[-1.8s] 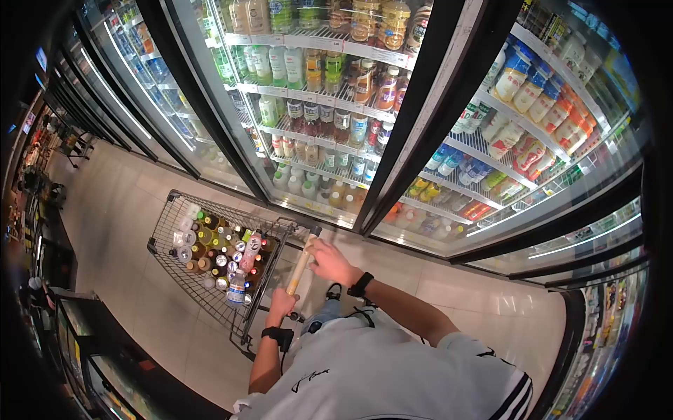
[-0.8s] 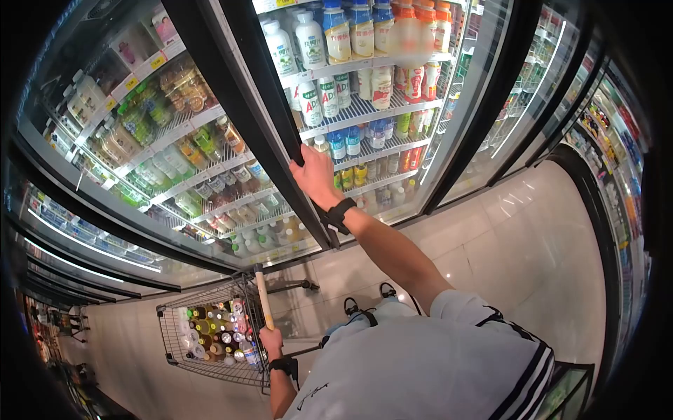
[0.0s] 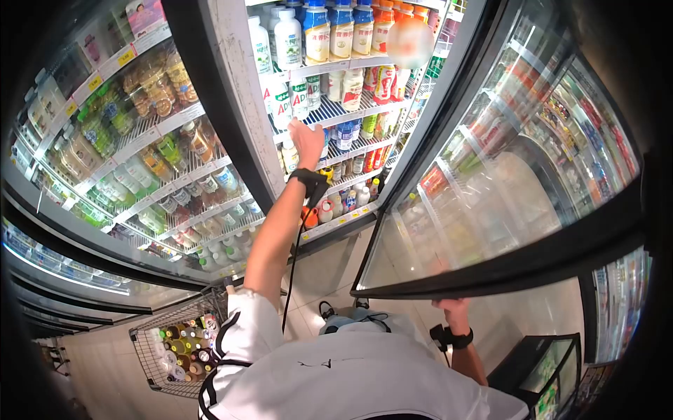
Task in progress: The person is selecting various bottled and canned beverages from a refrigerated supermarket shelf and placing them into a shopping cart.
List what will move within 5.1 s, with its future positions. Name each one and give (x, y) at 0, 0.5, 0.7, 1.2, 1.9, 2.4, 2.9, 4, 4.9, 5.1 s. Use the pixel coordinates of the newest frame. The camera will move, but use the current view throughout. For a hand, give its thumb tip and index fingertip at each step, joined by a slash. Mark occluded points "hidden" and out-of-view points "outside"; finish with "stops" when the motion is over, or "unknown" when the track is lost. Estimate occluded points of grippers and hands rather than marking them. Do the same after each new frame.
black-framed glass fridge door: (505, 184) (505, 189) (508, 190) (501, 181) (358, 140) (356, 160) stops
white AD milk bottle with green cap: (281, 108) (283, 98) (287, 99) (314, 172) (249, 335) (251, 316) (269, 304) (294, 306) (293, 322) (287, 320)
left hand: (317, 123)/(298, 117) (294, 96)/(268, 99) (294, 99)/(272, 101) (316, 173)/(311, 152) (216, 304)/(260, 290) (225, 294)/(262, 272) (271, 289)/(266, 270) (267, 293)/(260, 279) (282, 307)/(262, 278) (284, 317)/(253, 292)
right hand: (434, 300)/(439, 278) (481, 283)/(481, 294) (486, 286)/(485, 297) (433, 297)/(443, 289) (282, 187)/(288, 175) (282, 193)/(291, 162) (303, 316)/(277, 274) (329, 284)/(291, 308) (325, 283)/(293, 311) (346, 259)/(309, 256)

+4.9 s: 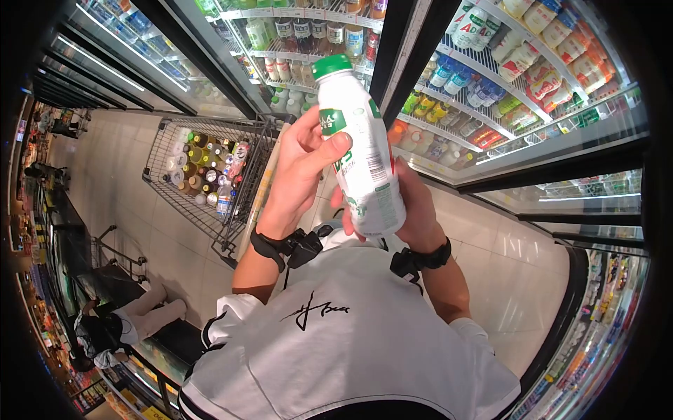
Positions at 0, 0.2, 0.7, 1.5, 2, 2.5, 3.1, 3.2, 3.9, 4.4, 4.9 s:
white AD milk bottle with green cap: (357, 149) (353, 137) (383, 147) (401, 155) (409, 155) (401, 160) (375, 162) (374, 162) (380, 161) (380, 153) (392, 143)
left hand: (351, 135)/(350, 101) (343, 146)/(330, 104) (319, 159)/(312, 111) (338, 172)/(319, 112) (330, 159)/(324, 115) (310, 154)/(313, 121) (297, 78)/(340, 68) (307, 73)/(362, 66) (333, 69)/(393, 70) (334, 70)/(386, 77) (354, 74)/(416, 77)
right hand: (407, 155)/(345, 163) (446, 151)/(408, 124) (472, 164)/(441, 133) (489, 190)/(460, 128) (492, 183)/(466, 133) (484, 175)/(462, 146) (386, 246)/(426, 167) (372, 253)/(426, 163) (346, 274)/(427, 157) (345, 264)/(428, 161) (353, 251)/(438, 148)

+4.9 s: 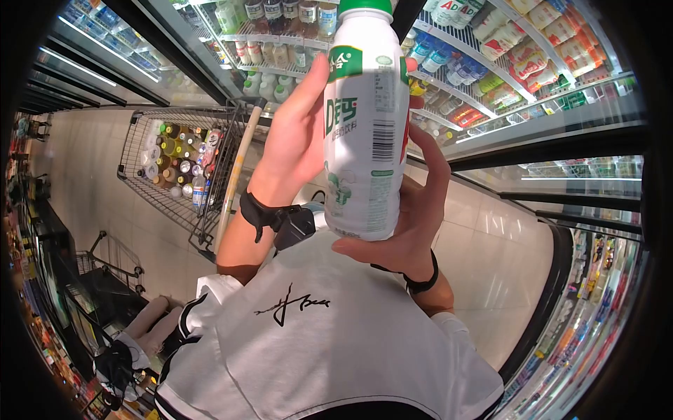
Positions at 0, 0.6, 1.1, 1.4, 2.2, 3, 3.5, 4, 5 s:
white AD milk bottle with green cap: (365, 121) (389, 112) (406, 125) (405, 128) (360, 142) (188, 103) (174, 98) (176, 106) (181, 146)
left hand: (320, 45)/(393, 47) (356, 68)/(378, 54) (378, 83)/(383, 59) (378, 102)/(402, 81) (379, 153)/(361, 108) (171, 108)/(201, 90) (159, 104)/(175, 86) (172, 110)/(170, 96) (184, 152)/(174, 147)
right hand: (326, 243)/(418, 126) (401, 220)/(379, 118) (414, 214)/(365, 141) (414, 220)/(364, 148) (353, 189)/(339, 158) (190, 143)/(204, 96) (179, 140)/(189, 95) (178, 143)/(185, 112) (259, 122)/(271, 121)

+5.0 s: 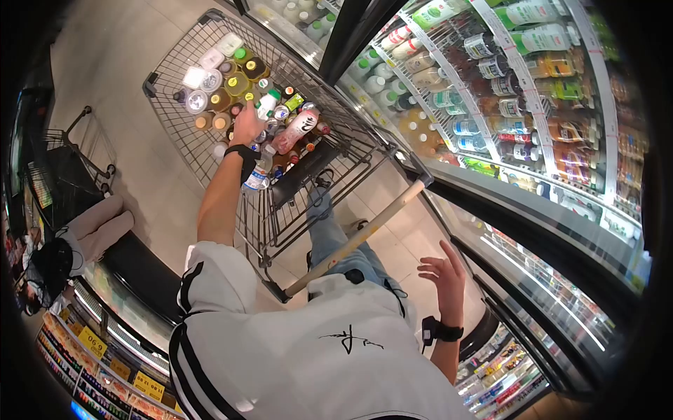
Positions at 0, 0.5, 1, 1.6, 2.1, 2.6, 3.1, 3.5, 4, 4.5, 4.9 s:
wire shopping cart: (258, 126) (258, 126) (258, 126) (258, 126) (258, 126) (264, 134) (283, 144) (318, 172) (436, 313) stops
black-framed glass fridge door: (547, 271) (547, 271) (547, 271) (547, 271) (547, 271) (563, 268) (564, 277) (559, 298) (500, 372) (492, 382) (493, 383)
white AD milk bottle with green cap: (264, 108) (285, 111) (279, 116) stops
left hand: (264, 120)/(253, 104) (284, 122)/(275, 106) (278, 122)/(277, 106) (430, 207)/(421, 204) (413, 233)/(426, 223) (396, 203)/(393, 187) (394, 203)/(389, 192) (407, 201)/(410, 185) (549, 285)/(550, 282) (571, 262)/(583, 241) (573, 257)/(585, 239)
right hand: (445, 257)/(441, 241) (436, 251)/(434, 238) (449, 267)/(446, 252) (498, 309)/(490, 306) (493, 326)/(493, 321) (558, 287)/(568, 282) (566, 271)/(561, 278) (549, 295)/(549, 291) (467, 368)/(471, 360) (449, 385)/(454, 383) (449, 388)/(450, 386)

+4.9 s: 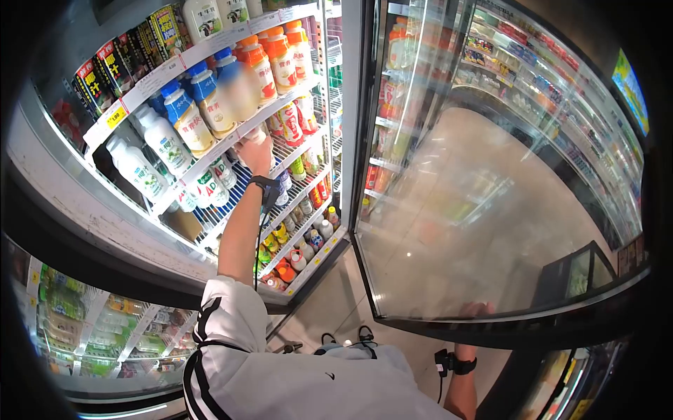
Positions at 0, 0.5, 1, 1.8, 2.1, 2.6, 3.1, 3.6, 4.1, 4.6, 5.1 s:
black-framed glass fridge door: (489, 189) (482, 202) (419, 196) (283, 230) (270, 243) stops
cream drink bottle with red cap: (253, 138) (279, 200) (240, 367) (240, 404) (241, 406) (245, 394) (255, 396) (240, 396) (240, 393) (241, 393) (245, 403)
left hand: (268, 134)/(239, 132) (302, 197)/(277, 181) (214, 370)/(236, 345) (186, 390)/(214, 379) (187, 392)/(215, 380) (191, 386)/(214, 370) (215, 399)/(219, 373) (200, 402)/(195, 374) (201, 400)/(199, 370) (201, 400)/(206, 366) (213, 409)/(224, 377)
right hand: (482, 307)/(478, 305) (461, 325)/(453, 315) (388, 324)/(370, 312) (219, 296)/(228, 299) (220, 301)/(219, 282) (261, 417)/(243, 372) (268, 416)/(246, 375) outside/(248, 382) outside/(252, 387) outside/(251, 387) outside/(250, 411)

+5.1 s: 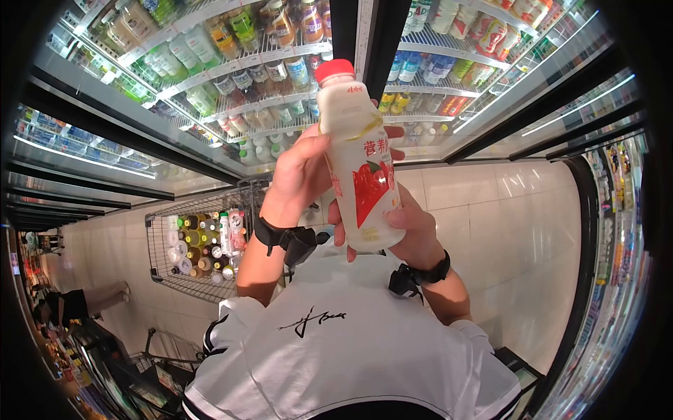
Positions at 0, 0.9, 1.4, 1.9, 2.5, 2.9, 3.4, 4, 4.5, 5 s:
cream drink bottle with red cap: (360, 160) (375, 148) (375, 150) (374, 155) (358, 156) (361, 165) (371, 174) (398, 189) (196, 238) (226, 260)
left hand: (331, 126)/(381, 108) (352, 133)/(353, 95) (361, 138)/(352, 97) (343, 134)/(345, 102) (343, 140)/(349, 115) (322, 139)/(359, 121) (361, 143)/(372, 120) (413, 188)/(410, 153) (210, 238)/(197, 241) (234, 262)/(220, 259)
right hand: (399, 213)/(338, 180) (411, 198)/(341, 177) (408, 184)/(335, 179) (415, 177)/(338, 187) (387, 185)/(344, 168) (402, 193)/(339, 185) (371, 220)/(360, 178) (394, 226)/(383, 190) (372, 210)/(369, 203) (328, 208)/(333, 204)

